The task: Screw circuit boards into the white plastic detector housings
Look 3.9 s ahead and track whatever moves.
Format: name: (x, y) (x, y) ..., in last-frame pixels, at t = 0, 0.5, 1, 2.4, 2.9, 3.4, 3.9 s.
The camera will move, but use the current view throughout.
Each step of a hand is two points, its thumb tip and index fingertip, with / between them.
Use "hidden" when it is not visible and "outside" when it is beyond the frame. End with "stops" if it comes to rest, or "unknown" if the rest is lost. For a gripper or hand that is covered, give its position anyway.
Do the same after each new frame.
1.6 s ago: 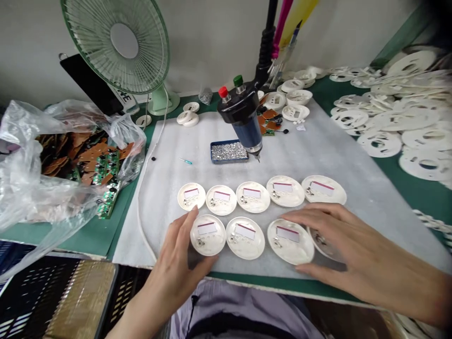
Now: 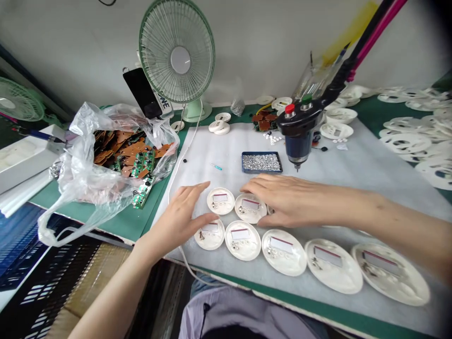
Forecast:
green circuit board strip: hidden hidden hidden (285, 265) (306, 253) outside (368, 241)
left hand: (215, 213)/(212, 184) (200, 209)/(199, 191) (209, 209)/(207, 188) (248, 280)/(267, 274) (284, 253)/(301, 254) outside/(413, 319) (402, 220)/(353, 239)
right hand: (256, 220)/(245, 200) (234, 202)/(221, 195) (223, 200)/(216, 199) (378, 296)/(375, 274) (358, 323)/(344, 292) unknown

